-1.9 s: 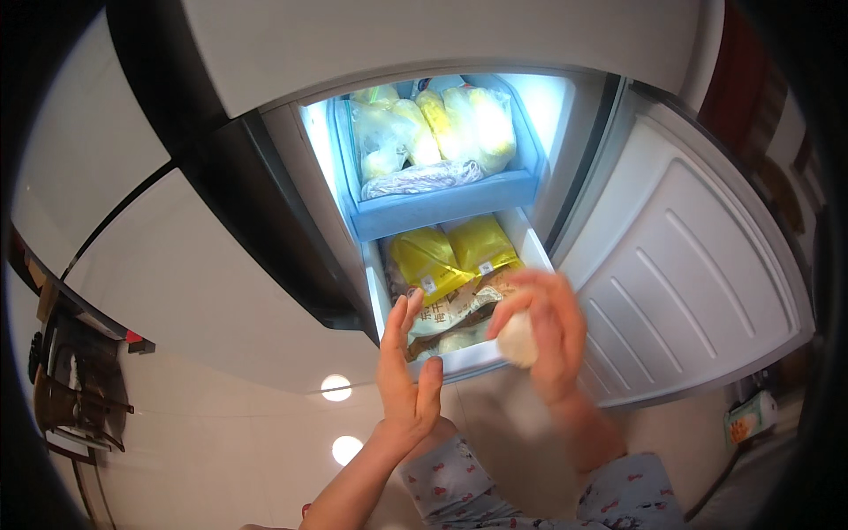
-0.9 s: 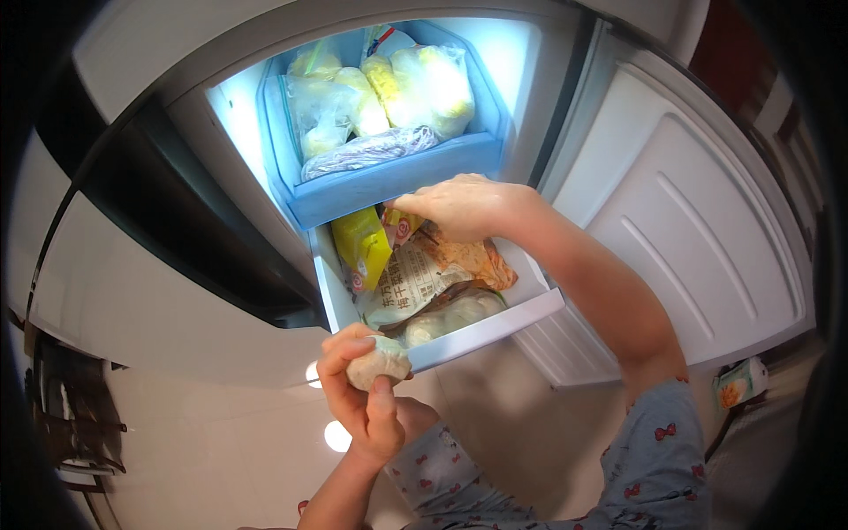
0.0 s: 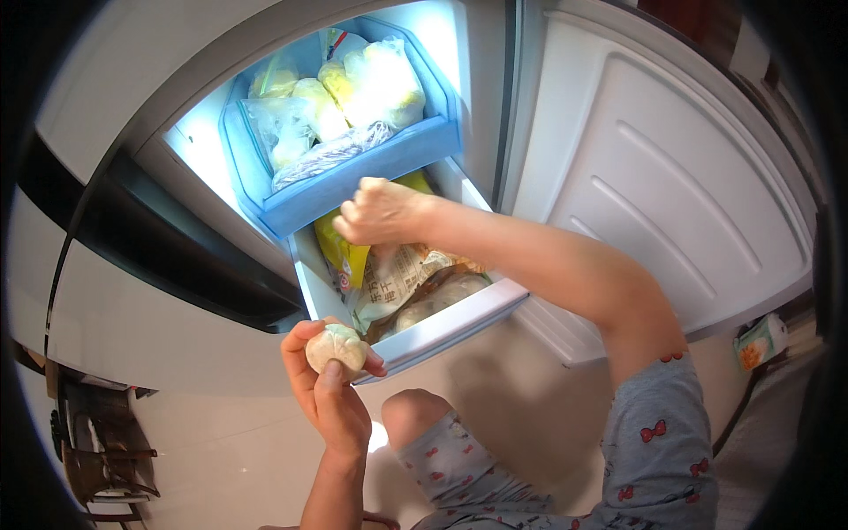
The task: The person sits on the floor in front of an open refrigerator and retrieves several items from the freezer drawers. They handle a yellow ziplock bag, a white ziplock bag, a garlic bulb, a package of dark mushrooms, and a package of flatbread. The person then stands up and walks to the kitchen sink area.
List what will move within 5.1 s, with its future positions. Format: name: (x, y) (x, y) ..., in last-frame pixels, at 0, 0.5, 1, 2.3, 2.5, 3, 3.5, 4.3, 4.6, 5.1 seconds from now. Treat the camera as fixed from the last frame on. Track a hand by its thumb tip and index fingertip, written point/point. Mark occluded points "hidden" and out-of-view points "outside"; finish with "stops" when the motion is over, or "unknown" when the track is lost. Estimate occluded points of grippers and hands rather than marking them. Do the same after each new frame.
white garlic bulb: (337, 348) (338, 350) (341, 352) (338, 357) (342, 358) (272, 390) (288, 407) (299, 430) (307, 424) (328, 408)
large freezer drawer: (404, 273) (404, 273) (404, 273) (404, 273) (404, 273) (393, 244) (378, 229) stops
small freezer drawer: hidden hidden hidden hidden hidden hidden (374, 301) (412, 284) (424, 299) (425, 302)
yellow and white food bag: (412, 184) (412, 184) (406, 213) (380, 217) (380, 217) (380, 217) hidden hidden hidden hidden
left hand: (334, 363)/(317, 322) (336, 363)/(317, 323) (340, 362)/(321, 325) (342, 371)/(318, 331) (345, 370)/(322, 334) (265, 405)/(250, 367) (282, 415)/(268, 383) (292, 437)/(285, 409) (302, 431)/(296, 408) (320, 411)/(318, 390)
right hand: (356, 221)/(362, 217) (361, 309)/(329, 259) (434, 230)/(424, 194) (402, 306)/(406, 286) (435, 379)/(442, 372) (391, 285)/(401, 288) (372, 243)/(363, 219) (401, 272)/(401, 269) (431, 323)/(430, 319) (435, 336)/(434, 332)

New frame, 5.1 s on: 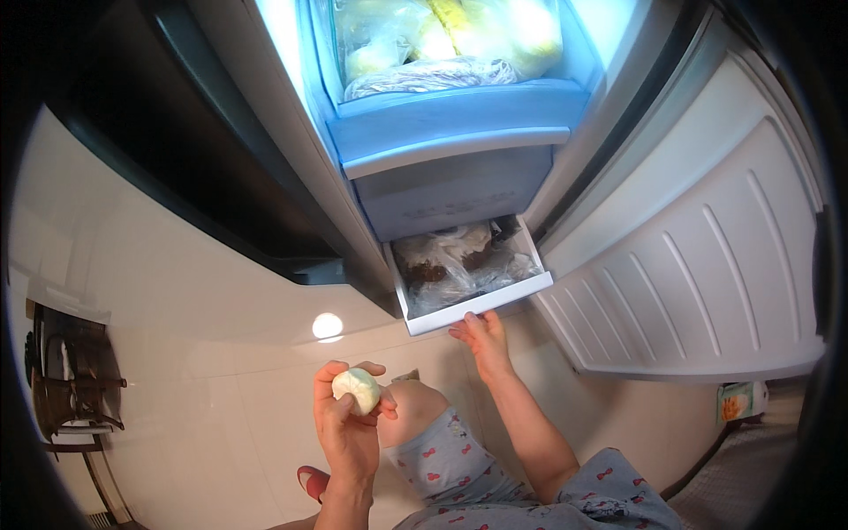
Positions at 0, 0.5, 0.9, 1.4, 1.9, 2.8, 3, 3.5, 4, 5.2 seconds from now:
white garlic bulb: (356, 390) (378, 400) (384, 400) (373, 396) (394, 396) (382, 417) (382, 416) (388, 407) (412, 369) (432, 315)
crumpled clear plastic bag: (457, 280) (457, 280) (457, 280) (457, 280) (457, 280) (457, 280) (457, 280) (457, 280) (457, 280) (479, 297)
left hand: (347, 394)/(344, 365) (361, 395)/(368, 378) (370, 394)/(376, 379) (359, 390)/(366, 375) (379, 388)/(386, 374) (366, 404)/(375, 396) (367, 401)/(377, 395) (367, 385)/(381, 386) (402, 335)/(415, 341) (452, 309)/(454, 300)
right hand: (469, 314)/(466, 309) (473, 319)/(466, 315) (509, 307)/(511, 307) (473, 320)/(479, 322) (464, 295)/(469, 299) (468, 270)/(463, 271) (468, 269)/(464, 271) (480, 312)/(475, 316) (498, 285)/(506, 283) (522, 269)/(528, 262)

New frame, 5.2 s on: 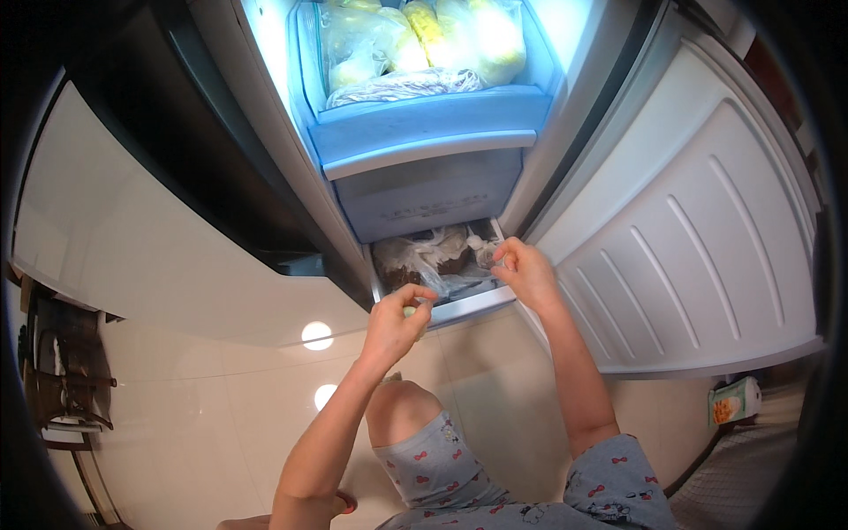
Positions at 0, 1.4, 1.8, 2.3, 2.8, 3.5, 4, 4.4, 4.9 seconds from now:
crumpled clear plastic bag: (441, 282) (433, 282) (418, 283) (408, 287) (401, 295) stops
left hand: (429, 306)/(431, 298) (414, 306)/(412, 306) (414, 317)/(414, 318) (411, 328)/(410, 316) (414, 336)/(414, 313) (407, 335)/(408, 314) stops
right hand: (499, 270)/(505, 263) (474, 282)/(462, 278) (456, 286)/(440, 288) (439, 293)/(428, 292) (442, 297)/(433, 293) (449, 302)/(442, 284) (453, 295)/(454, 285) (474, 291)/(455, 287) (492, 278)/(467, 265)

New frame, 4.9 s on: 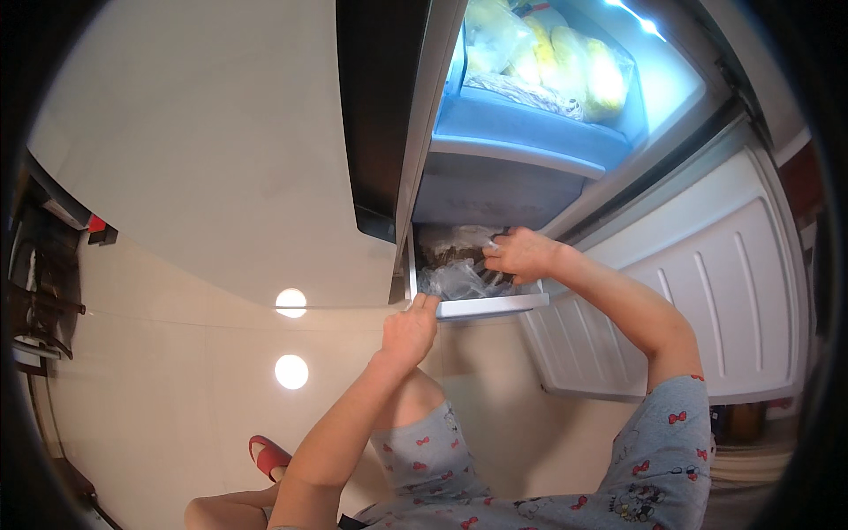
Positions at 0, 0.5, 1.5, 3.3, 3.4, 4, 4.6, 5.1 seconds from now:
white garlic bulb: hidden hidden (418, 356) (317, 449) (316, 446) (340, 441) (330, 449) (316, 461)
small freezer drawer: (477, 278) (477, 278) (477, 278) (477, 278) (477, 278) (473, 256) (458, 249) (485, 259)
ziplock bag of dark mushrooms: hidden (503, 277) (514, 260) (325, 378) (324, 375) (351, 370) (343, 379) (323, 391)
crumpled clear plastic bag: (457, 278) (465, 274) (476, 271) (476, 271) (476, 271) hidden hidden hidden
left hand: (430, 320)/(433, 305) (469, 307)/(478, 282) (435, 320)/(450, 304) (263, 408)/(322, 353) (261, 404)/(324, 353) (264, 394)/(344, 346) (270, 409)/(329, 354) (259, 413)/(321, 356)
right hand: (517, 284)/(498, 267) (503, 276)/(499, 274) (555, 288)/(544, 267) (491, 282)/(496, 278) (489, 297)/(494, 295) (466, 264)/(470, 266) (463, 238)/(466, 239) (595, 153)/(621, 135)

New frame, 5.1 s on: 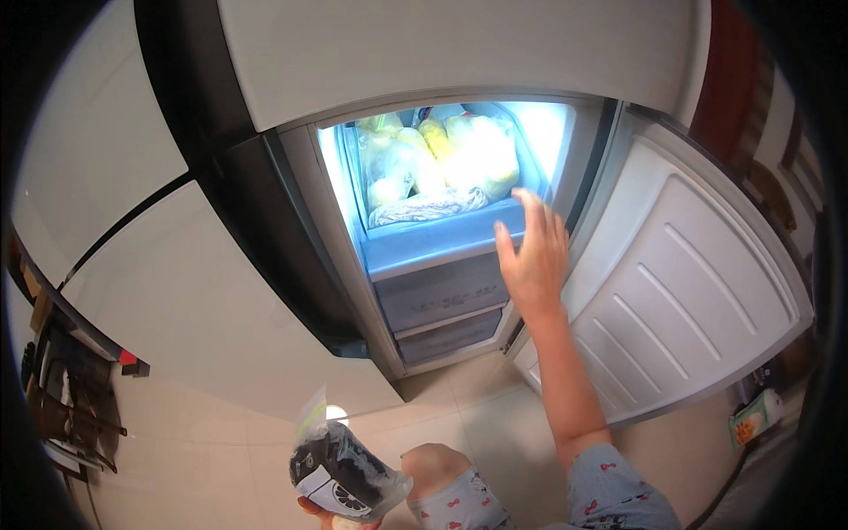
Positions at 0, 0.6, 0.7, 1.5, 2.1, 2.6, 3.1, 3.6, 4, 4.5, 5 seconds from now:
white garlic bulb: (346, 525) hidden hidden hidden hidden hidden outside (307, 521) (308, 515) (310, 508) (311, 503)
large freezer drawer: (443, 289) (443, 289) (443, 289) (443, 289) (443, 289) (443, 289) (443, 289) (443, 289) (443, 289) (443, 289) (462, 291)
ziplock bag of dark mushrooms: (343, 472) (344, 463) (345, 464) (362, 457) (353, 461) (356, 457) (359, 462) (296, 464) (285, 453) (278, 465) (308, 455)
clear bag of pale yellow food: (477, 155) (471, 154) (469, 148) (430, 148) (453, 166) stops
left hand: (295, 492)/(338, 447) (297, 470)/(344, 439) (306, 464)/(358, 464) (311, 476)/(372, 438) (300, 496)/(349, 431) (310, 499)/(344, 428) (289, 503)/(397, 456) (252, 467)/(326, 441) (248, 457)/(299, 433) (270, 459)/(298, 442) (263, 463)/(317, 438)
right hand: (502, 227)/(517, 201) (449, 157)/(482, 133) (448, 157)/(474, 129) (394, 170)/(402, 138) (433, 126)/(460, 131) (397, 132)/(427, 106) (410, 134)/(428, 115) (533, 427)/(536, 414) (641, 407)/(646, 395) (571, 421)/(572, 431) (479, 246)/(468, 246)

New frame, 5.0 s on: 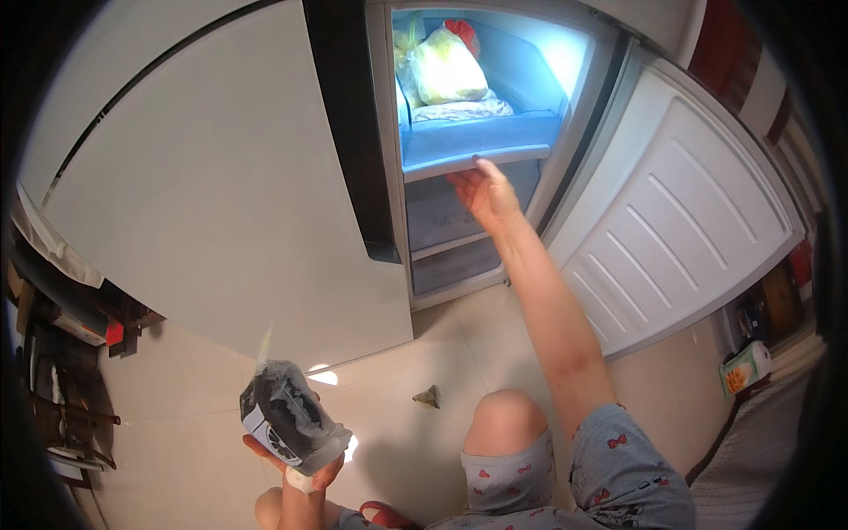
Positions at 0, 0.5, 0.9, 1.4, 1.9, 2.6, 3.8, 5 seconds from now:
large freezer drawer: (466, 200) (504, 227) (512, 237) stops
yellow and white food bag: hidden (514, 183) (514, 183) (505, 191) (513, 176) (469, 184) (467, 206) (467, 206)
ziplock bag of dark mushrooms: (292, 417) (300, 423) (310, 417) (311, 412) (310, 417) (321, 417) (338, 429) (366, 421)
left hand: (238, 433)/(301, 394) (241, 430)/(307, 394) (254, 416)/(325, 386) (261, 410)/(331, 382) (263, 410)/(332, 385) (273, 410)/(340, 391) (281, 432)/(357, 398) (301, 440)/(347, 357)
right hand: (479, 159)/(465, 161) (543, 261)/(526, 258) (539, 292)/(521, 294) (534, 213)/(515, 185) (532, 161)/(527, 160) (492, 177)/(480, 159) (487, 155)/(496, 137) (460, 384)/(486, 377)

